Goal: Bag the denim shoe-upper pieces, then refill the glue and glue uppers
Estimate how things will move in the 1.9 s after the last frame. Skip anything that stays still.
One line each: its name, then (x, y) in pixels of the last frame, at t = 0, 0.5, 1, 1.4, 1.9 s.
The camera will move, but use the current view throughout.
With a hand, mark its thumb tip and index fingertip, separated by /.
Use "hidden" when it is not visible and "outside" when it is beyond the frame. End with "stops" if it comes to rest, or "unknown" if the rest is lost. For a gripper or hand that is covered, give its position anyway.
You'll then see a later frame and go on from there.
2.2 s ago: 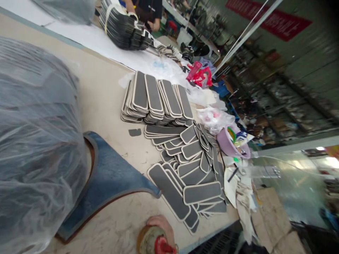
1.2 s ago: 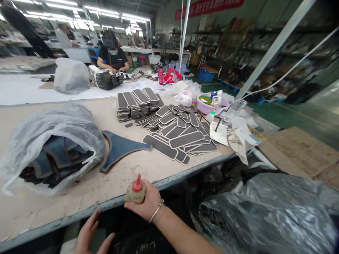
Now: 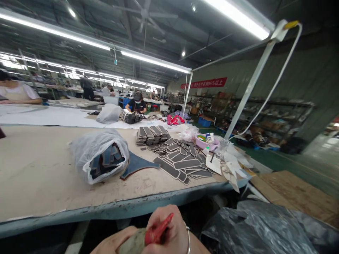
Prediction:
small glue squeeze bottle: (144, 219) (139, 224) (144, 223) (141, 202) (142, 176)
red pointed nozzle cap: (157, 231) (147, 214) (155, 203) (172, 174) (166, 179)
right hand: outside/(150, 241) (140, 215)/(150, 219) (146, 210)/(153, 210) (162, 178)/(161, 175) (166, 186)/(167, 185)

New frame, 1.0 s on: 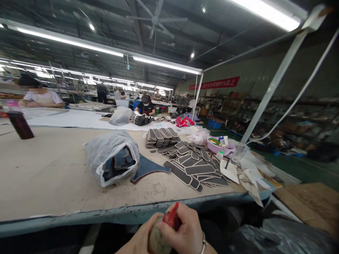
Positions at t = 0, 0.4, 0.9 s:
small glue squeeze bottle: (158, 238) (153, 210) (153, 180)
red pointed nozzle cap: (171, 217) (189, 184) (178, 185)
left hand: outside/(168, 228) (154, 223)/(159, 207) (155, 185)/(154, 175)
right hand: (161, 224)/(169, 225) (178, 188)/(176, 183) (178, 193)/(179, 192)

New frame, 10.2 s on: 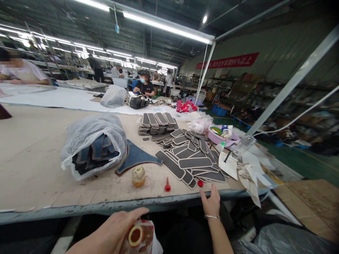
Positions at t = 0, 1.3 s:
large plastic bottle of amber glue: (139, 240) (189, 225)
left hand: outside/(144, 214) (141, 189)/(139, 174)
right hand: (201, 190)/(212, 183) (186, 218)/(188, 201)

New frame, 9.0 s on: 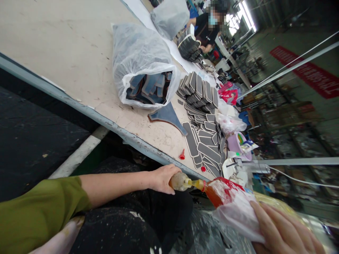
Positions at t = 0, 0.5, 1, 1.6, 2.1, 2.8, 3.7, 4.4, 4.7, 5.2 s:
large plastic bottle of amber glue: hidden hidden hidden (235, 210) (237, 211) (235, 210) (230, 213) (228, 213) stops

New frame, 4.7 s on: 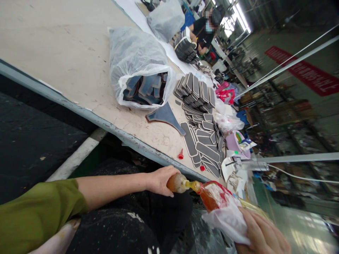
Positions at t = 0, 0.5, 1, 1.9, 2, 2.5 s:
large plastic bottle of amber glue: (226, 210) (224, 211) (222, 210) (223, 210) (222, 210) (206, 207)
right hand: (239, 224)/(241, 211) (237, 224)/(239, 213) (235, 223)/(238, 211) (238, 222)/(241, 211) (235, 221)/(239, 212) (210, 214)/(218, 209)

